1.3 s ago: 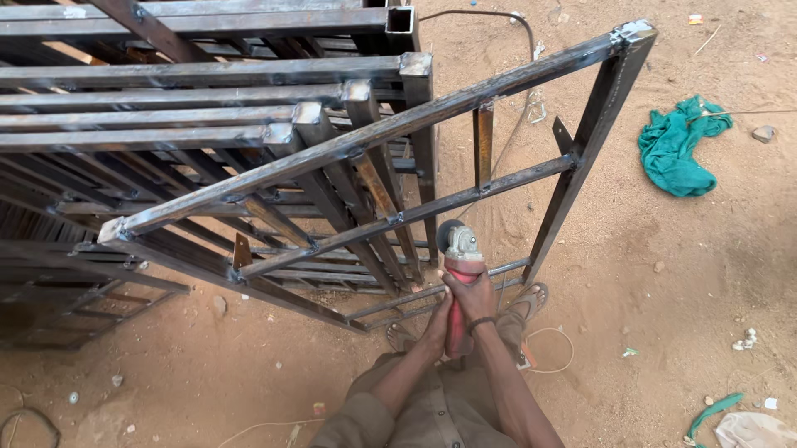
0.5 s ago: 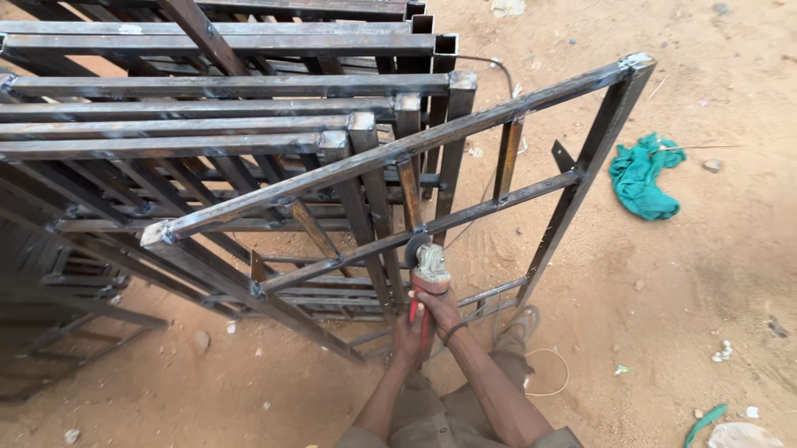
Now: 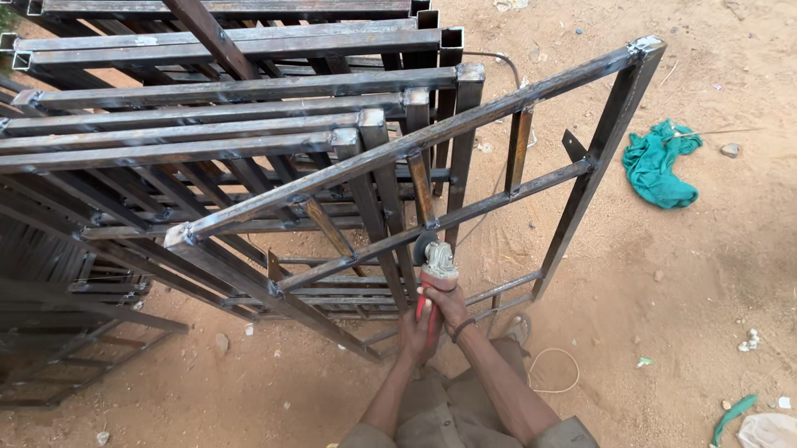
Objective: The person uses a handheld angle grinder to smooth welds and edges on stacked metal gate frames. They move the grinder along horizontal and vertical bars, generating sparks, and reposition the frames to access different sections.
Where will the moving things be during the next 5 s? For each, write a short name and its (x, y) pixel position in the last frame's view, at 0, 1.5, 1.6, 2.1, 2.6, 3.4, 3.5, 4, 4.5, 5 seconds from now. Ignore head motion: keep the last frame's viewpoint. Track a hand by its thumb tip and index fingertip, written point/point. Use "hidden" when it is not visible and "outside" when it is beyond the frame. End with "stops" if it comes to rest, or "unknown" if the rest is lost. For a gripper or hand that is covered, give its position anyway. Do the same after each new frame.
red and silver angle grinder: (436, 286) (440, 289) (433, 289) (442, 288) (439, 288) (442, 290) (443, 289) (440, 285) (408, 227) (405, 226)
left hand: (427, 304)/(431, 303) (432, 307)/(436, 317) (429, 305)/(436, 318) (433, 304)/(437, 316) (433, 305)/(437, 318) (433, 306)/(438, 314) (433, 308)/(440, 312) (429, 299)/(440, 308) (389, 245)/(405, 243) (386, 242)/(406, 242)
right hand: (422, 292)/(425, 280) (428, 291)/(431, 281) (425, 293)/(427, 283) (428, 289)/(430, 281) (427, 291)/(429, 284) (429, 292)/(432, 281) (431, 292)/(433, 282) (427, 285)/(434, 274) (381, 228)/(395, 210) (381, 232)/(392, 214)

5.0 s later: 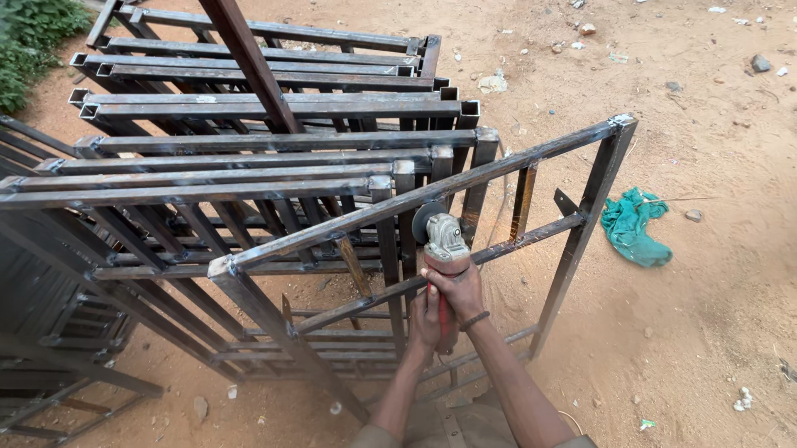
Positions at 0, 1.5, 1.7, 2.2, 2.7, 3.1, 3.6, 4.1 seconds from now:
red and silver angle grinder: (446, 268) (453, 264) (456, 262) (453, 264) (457, 257) (455, 267) (411, 276) (361, 291)
left hand: (430, 281)/(443, 283) (440, 282)/(446, 289) (441, 282)/(446, 292) (440, 282)/(447, 285) (446, 280)/(451, 295) (438, 281)/(450, 287) (401, 303)/(428, 299) (355, 321)/(370, 317)
right hand: (425, 272)/(433, 256) (432, 268)/(437, 255) (432, 266)/(439, 254) (435, 265)/(440, 253) (437, 263)/(443, 256) (434, 269)/(441, 257) (387, 292)/(409, 266) (343, 316)/(360, 280)

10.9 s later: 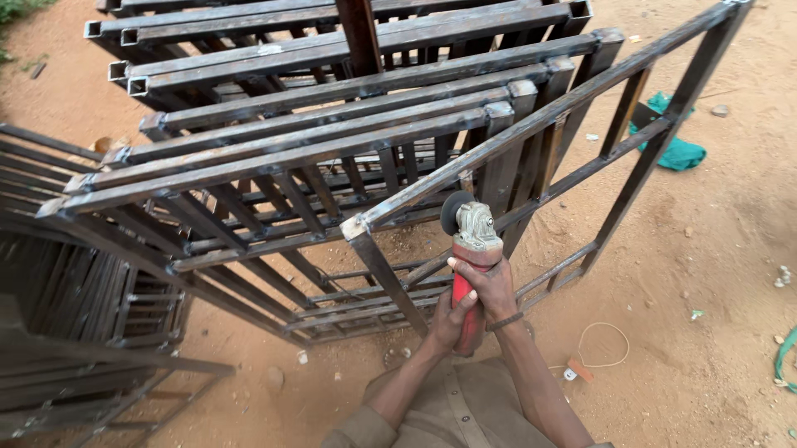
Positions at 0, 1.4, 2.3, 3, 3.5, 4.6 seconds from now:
red and silver angle grinder: (474, 260) (431, 279) (433, 274) (432, 278) (441, 270) (431, 246)
left hand: (473, 294)/(479, 290) (484, 291)/(455, 296) (481, 293)/(451, 296) (480, 289)/(448, 289) (481, 311)/(458, 288) (415, 279)/(443, 245)
right hand: (454, 260)/(462, 246) (416, 268)/(402, 280) (415, 260)/(403, 277) (408, 263)/(400, 276) (447, 292)/(427, 257) (421, 278)/(447, 232)

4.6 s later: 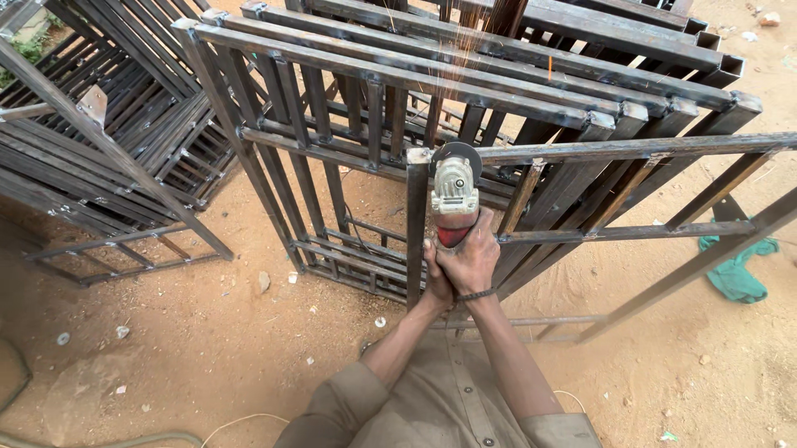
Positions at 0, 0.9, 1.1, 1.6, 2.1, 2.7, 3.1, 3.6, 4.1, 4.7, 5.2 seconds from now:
red and silver angle grinder: (453, 218) (512, 174) (511, 155) (499, 164) (491, 175) (459, 234) (446, 246) (446, 260) (449, 254) (443, 243) (444, 246)
left hand: (424, 239)/(464, 226) (487, 180)/(562, 175) (493, 161)/(547, 152) (477, 171)/(524, 160) (476, 184)/(517, 168) (457, 279)/(454, 251) (432, 282)/(431, 255) (435, 336)/(429, 272) (447, 331)/(426, 280) (435, 315)/(422, 265) (436, 315)/(423, 271)
right hand: (430, 239)/(475, 210) (492, 183)/(518, 168) (483, 165)/(509, 155) (470, 171)/(495, 158) (464, 181)/(493, 161) (442, 258)/(478, 214) (426, 258)/(457, 227) (438, 259)/(453, 239) (440, 254)/(444, 233) (431, 255)/(436, 239) (434, 252)/(436, 238)

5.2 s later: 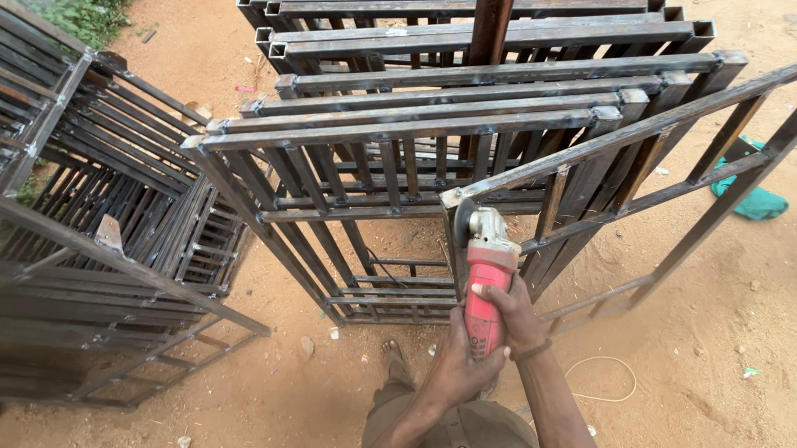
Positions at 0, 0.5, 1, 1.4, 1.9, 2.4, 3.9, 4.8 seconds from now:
red and silver angle grinder: (487, 276) (486, 268) (476, 273) (469, 274) (461, 274) (460, 276) (458, 259) (465, 304)
left hand: (505, 347)/(474, 306) (503, 345)/(471, 308) (448, 300)/(478, 295) (428, 284)/(479, 300) (428, 284)/(475, 298) (427, 283)/(474, 296) (434, 277)/(477, 301) (420, 309)/(470, 316)
right hand: (480, 285)/(475, 270) (483, 284)/(475, 269) (448, 286)/(492, 264) (427, 270)/(482, 275) (418, 266)/(451, 271) (418, 263)/(453, 266) (410, 255)/(444, 257) (427, 296)/(460, 298)

